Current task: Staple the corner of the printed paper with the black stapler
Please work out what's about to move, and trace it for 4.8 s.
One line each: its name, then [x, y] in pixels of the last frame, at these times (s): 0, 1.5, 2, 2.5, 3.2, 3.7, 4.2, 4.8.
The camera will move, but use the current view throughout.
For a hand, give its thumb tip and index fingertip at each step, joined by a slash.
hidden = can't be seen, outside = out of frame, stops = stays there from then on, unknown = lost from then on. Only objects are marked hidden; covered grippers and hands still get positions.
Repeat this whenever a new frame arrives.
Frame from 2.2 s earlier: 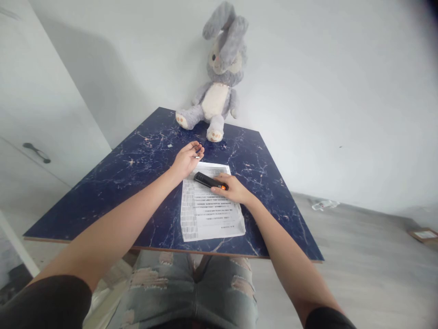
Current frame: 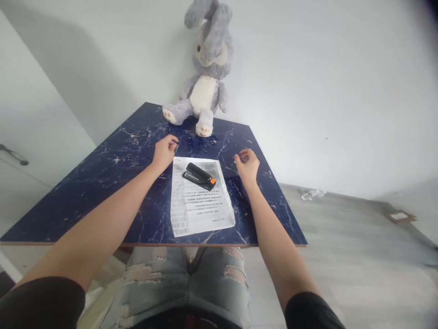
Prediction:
black stapler: [199, 176] [210, 168] stops
left hand: [175, 147]/[179, 144] [201, 167]/[201, 163] [193, 165]/[194, 163] [198, 164]/[200, 163] [197, 155]/[196, 151] [197, 158]/[198, 155] [197, 158]/[198, 158] [199, 169]/[200, 159]
right hand: [236, 156]/[238, 155] [209, 173]/[208, 166] stops

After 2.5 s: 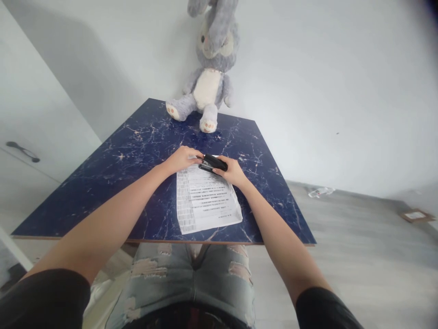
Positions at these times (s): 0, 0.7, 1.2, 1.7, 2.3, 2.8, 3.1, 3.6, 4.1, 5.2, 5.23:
black stapler: [214, 164] [214, 165] [213, 165] [213, 166] [214, 165] [214, 165] [214, 165] [212, 166] [212, 173] [239, 176] [242, 175]
printed paper: [207, 194] [207, 194] [207, 194] [207, 194] [207, 194] [207, 194] [207, 194] [207, 194] [207, 194] [234, 199] [234, 199]
left hand: [202, 161]/[204, 160] [201, 151]/[200, 147] [201, 154]/[202, 151] [201, 154]/[202, 154] [203, 166]/[205, 156] [204, 167]/[205, 158] [199, 165]/[200, 159] [204, 164]/[205, 159] [194, 150]/[194, 151] [216, 173]/[213, 168] [216, 171]/[213, 167]
right hand: [214, 170]/[213, 163] [214, 170]/[213, 163] [214, 170]/[213, 163] [214, 170]/[213, 163] [214, 170]/[214, 164] [214, 170]/[214, 164] [215, 170]/[214, 164] [212, 170]/[211, 163] [214, 180]/[213, 171] [235, 178]/[239, 175] [241, 173]/[244, 171]

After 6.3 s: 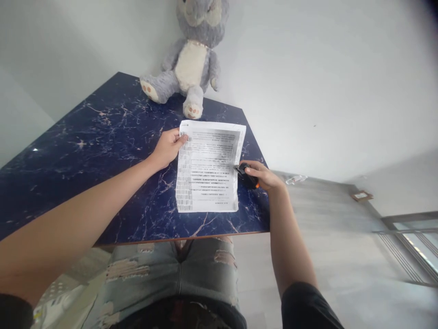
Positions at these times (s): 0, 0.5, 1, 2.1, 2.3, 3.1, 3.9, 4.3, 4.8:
black stapler: [248, 174] [246, 182] [252, 189] [226, 187] [228, 187] [128, 155] [190, 176] [194, 177] [194, 177]
printed paper: [209, 166] [209, 165] [206, 173] [221, 191] [221, 191] [123, 162] [187, 179] stops
left hand: [192, 135]/[191, 137] [191, 134]/[191, 136] [191, 142]/[189, 145] [186, 142]/[183, 144] [178, 130]/[177, 140] outside [86, 92]/[88, 116] [165, 119]/[159, 132] [176, 139]/[177, 143]
right hand: [244, 170]/[238, 171] [237, 180]/[230, 178] [242, 183]/[238, 186] [214, 183]/[226, 188] [227, 166]/[225, 165] [119, 130]/[131, 122] [191, 150]/[197, 142] [191, 151]/[194, 143] [200, 174]/[193, 159]

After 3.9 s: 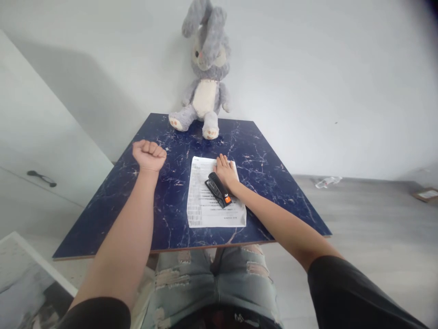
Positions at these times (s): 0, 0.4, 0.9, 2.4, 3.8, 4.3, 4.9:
black stapler: [218, 189] [221, 190] [221, 190] [218, 178] [219, 202] stops
left hand: [142, 136]/[142, 152] [194, 145]/[190, 156] [202, 159]/[203, 161] [175, 143]/[180, 150] [155, 183]/[154, 179] [107, 260]/[117, 262] [44, 328]/outside
right hand: [215, 166]/[218, 158] [215, 167]/[216, 159] [228, 187]/[219, 174] [215, 178]/[207, 169] unknown

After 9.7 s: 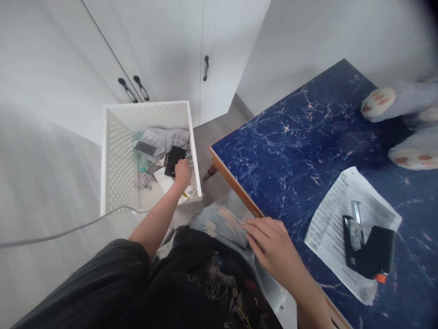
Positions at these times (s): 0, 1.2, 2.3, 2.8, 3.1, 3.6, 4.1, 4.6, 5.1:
left hand: [189, 166]/[189, 168] [249, 181]/[253, 171] [360, 133]/[375, 127] [376, 148]/[390, 139] [396, 158]/[401, 146] [416, 199]/[410, 182] [366, 215]/[376, 216] [369, 214]/[381, 217] [372, 214]/[379, 214]
right hand: [250, 234]/[240, 230] [283, 229]/[278, 212] outside outside [410, 242]/[416, 236] [427, 252]/[423, 233] [384, 245]/[387, 227] [387, 245]/[387, 229] [381, 243]/[388, 244]

